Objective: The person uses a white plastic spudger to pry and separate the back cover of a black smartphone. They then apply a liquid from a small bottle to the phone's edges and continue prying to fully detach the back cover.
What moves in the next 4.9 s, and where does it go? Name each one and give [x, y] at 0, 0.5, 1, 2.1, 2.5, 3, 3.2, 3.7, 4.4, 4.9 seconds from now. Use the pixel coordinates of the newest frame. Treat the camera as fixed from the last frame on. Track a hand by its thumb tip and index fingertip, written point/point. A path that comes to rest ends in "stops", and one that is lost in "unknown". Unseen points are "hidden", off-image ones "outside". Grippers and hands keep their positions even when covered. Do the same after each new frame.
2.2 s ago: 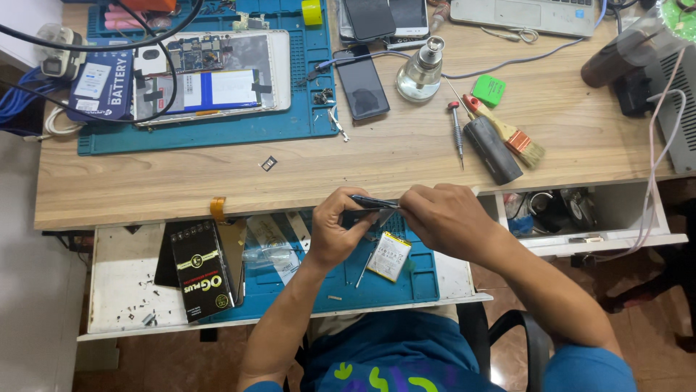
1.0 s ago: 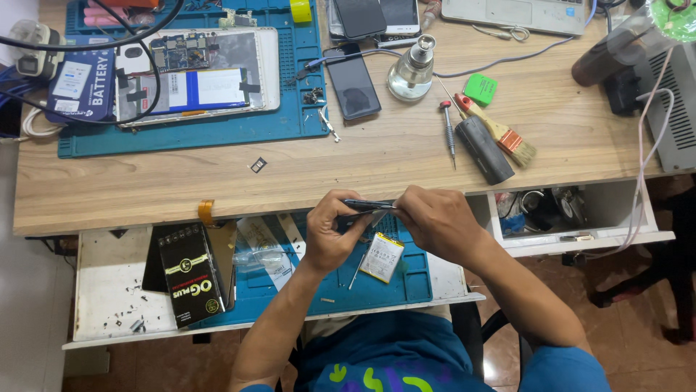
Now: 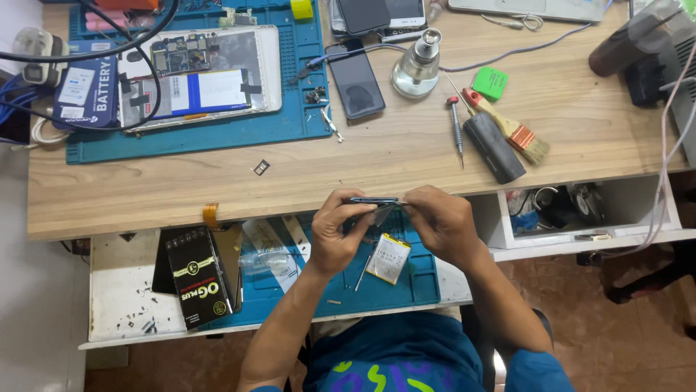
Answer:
white plastic spudger: [401, 205] [445, 201] [399, 200] [438, 195] [439, 197] [436, 199] [397, 212] [403, 213] [395, 211] [394, 211]
right hand: [404, 204]/[398, 204] [413, 203]/[412, 208] [405, 198]/[406, 198] [400, 204]/[403, 210] [412, 209]/[410, 215] [408, 207]/[413, 215] [406, 209]/[415, 217] [404, 216]/[413, 218] [399, 213]/[400, 212] [398, 213]/[395, 213]

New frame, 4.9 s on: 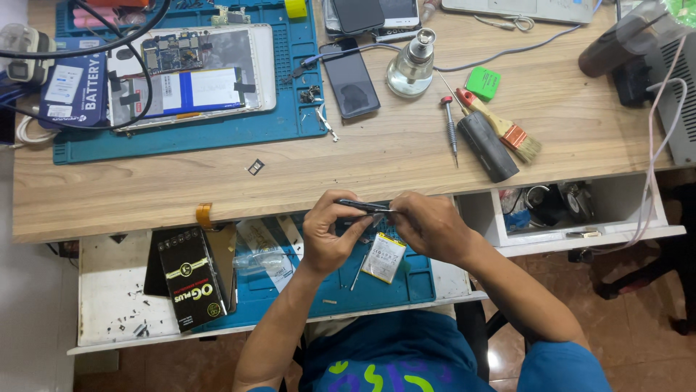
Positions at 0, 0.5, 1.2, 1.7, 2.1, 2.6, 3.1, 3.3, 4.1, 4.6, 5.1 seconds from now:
black smartphone: [360, 209] [361, 211] [362, 208] [363, 209] [363, 211] [366, 209] [365, 214] [361, 214] [362, 210] [351, 203] [359, 237]
left hand: [370, 215]/[364, 213] [373, 216]/[367, 216] [371, 214]/[363, 212] [372, 215]/[364, 214] [374, 216]/[368, 216] [374, 216]/[370, 214] [371, 223]/[364, 214] [388, 222]/[361, 211] [380, 208]/[363, 199] [371, 202]/[345, 190] [380, 223]/[345, 190]
right hand: [393, 213]/[391, 213] [389, 216]/[388, 219] [398, 210]/[394, 211] [397, 212]/[390, 210] [397, 214]/[393, 215] [396, 211]/[395, 216] [391, 213]/[390, 220] [386, 211]/[387, 219] [388, 204]/[388, 208] [386, 204]/[386, 203] [389, 205]/[382, 196]

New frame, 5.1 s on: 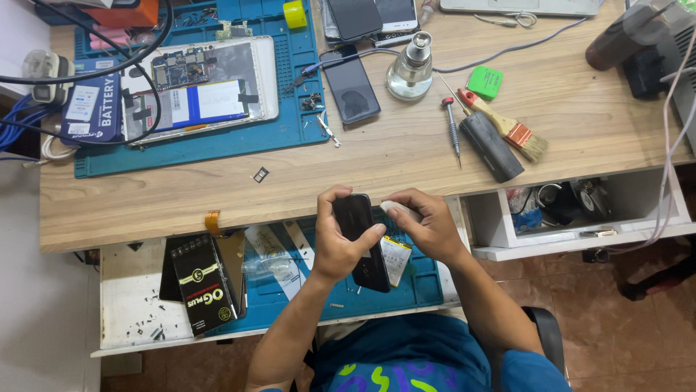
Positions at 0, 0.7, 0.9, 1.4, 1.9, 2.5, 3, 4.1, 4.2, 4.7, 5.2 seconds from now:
black smartphone: [361, 242] [359, 246] [360, 247] [354, 245] [333, 227] [329, 226] [340, 208] [326, 221] [334, 226] [346, 223] [351, 232]
white plastic spudger: [400, 212] [403, 226] [406, 233] [396, 221] [404, 244] [389, 233] [401, 238] [414, 158] stops
small clear needle-tip bottle: [426, 13] [426, 13] [426, 13] [426, 13] [426, 13] [426, 13] [426, 13] [426, 13] [426, 13] [431, 2] outside
left hand: [381, 227]/[346, 195] [381, 237]/[344, 201] [380, 234]/[345, 199] [353, 216]/[339, 187] [313, 199]/[304, 186] [321, 204]/[295, 184] [332, 201]/[297, 178] [301, 207]/[340, 188] [312, 219]/[353, 188] [320, 206]/[370, 191] [327, 212]/[374, 195]
right hand: [390, 209]/[383, 200] [395, 209]/[386, 206] [398, 212]/[389, 208] [394, 208]/[375, 202] [392, 209]/[368, 219] [372, 227]/[367, 212] [366, 224]/[364, 210] [453, 47]/[449, 54] [468, 6]/[465, 11] [429, 10]/[430, 8] outside

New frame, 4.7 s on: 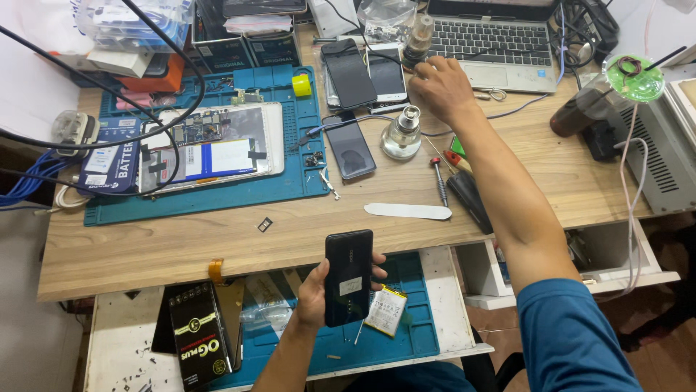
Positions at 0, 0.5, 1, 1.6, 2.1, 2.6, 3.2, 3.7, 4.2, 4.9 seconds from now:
black smartphone: [348, 277] [352, 286] [354, 289] [358, 299] [361, 304] stops
small clear needle-tip bottle: [419, 82] [462, 80] [495, 156] [413, 260] [422, 272] [419, 269] [417, 268] stops
left hand: [324, 261]/[370, 247] [331, 267]/[374, 250] [333, 273]/[373, 251] [337, 276]/[382, 278] [344, 273]/[390, 287] stops
right hand: [417, 88]/[418, 86] [472, 79]/[465, 66] [528, 157]/[489, 128] [409, 269]/[412, 247] [416, 282]/[419, 254] [412, 278]/[414, 252] [413, 277]/[412, 253] [410, 279]/[399, 258] stops

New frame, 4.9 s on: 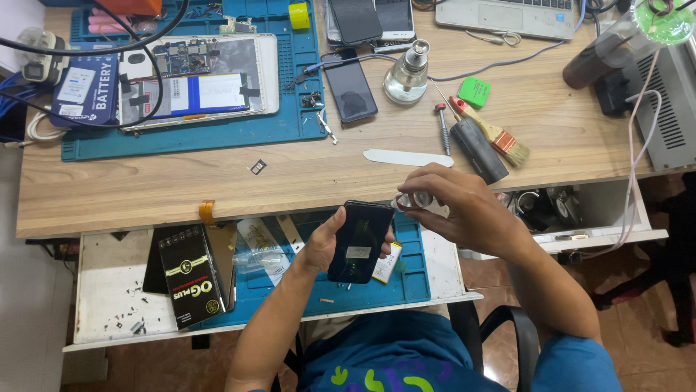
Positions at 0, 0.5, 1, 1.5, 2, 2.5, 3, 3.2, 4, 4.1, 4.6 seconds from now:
black smartphone: [361, 242] [362, 243] [362, 243] [361, 243] [360, 242] [352, 243] [348, 238] [347, 237] [356, 242] [354, 239] [361, 216]
small clear needle-tip bottle: [413, 200] [412, 200] [409, 198] [409, 200] [412, 199] [413, 192] [403, 196] [401, 200] [425, 171] [423, 164] [391, 171]
left hand: [345, 208]/[388, 224] [348, 207]/[389, 225] [347, 208]/[390, 227] [345, 209]/[390, 228] [341, 205]/[385, 223] [330, 196]/[381, 204] [326, 193]/[375, 197] [325, 193]/[373, 196] [327, 204]/[380, 219] [323, 211]/[379, 219] [351, 243]/[378, 199]
right hand: [410, 212]/[396, 190] [412, 213]/[396, 189] [412, 208]/[392, 184] [414, 211]/[392, 186] [416, 210]/[396, 185] [409, 202]/[406, 176] [400, 207]/[398, 180] [397, 212]/[394, 186] [418, 185]/[432, 160] [417, 174]/[425, 149] [388, 176]/[394, 160]

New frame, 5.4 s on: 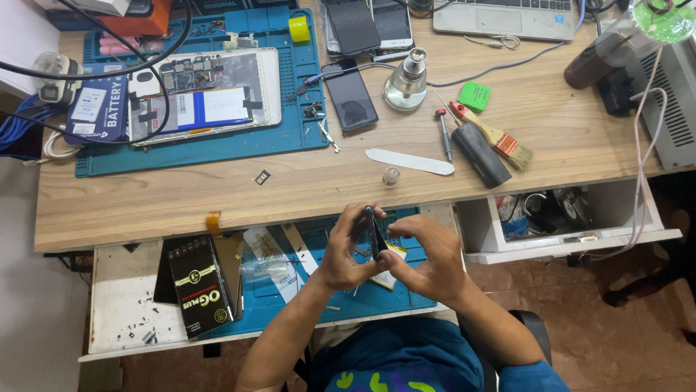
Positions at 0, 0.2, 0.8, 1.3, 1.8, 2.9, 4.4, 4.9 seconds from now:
black smartphone: [373, 234] [378, 241] [379, 248] [381, 249] [383, 254] [382, 260] [355, 261] [361, 228]
left hand: [393, 264]/[376, 204] [397, 259]/[373, 209] [400, 267]/[378, 229] [397, 268]/[376, 234] [402, 276]/[380, 238] [393, 276]/[375, 250] [326, 298]/[369, 224] [351, 221]/[332, 193]
right hand: [379, 257]/[389, 226] [389, 246]/[388, 239] [393, 251]/[391, 251] [396, 255]/[396, 259] [394, 259]/[392, 253] [396, 267]/[394, 267] [368, 286]/[353, 261] [369, 252]/[372, 241]

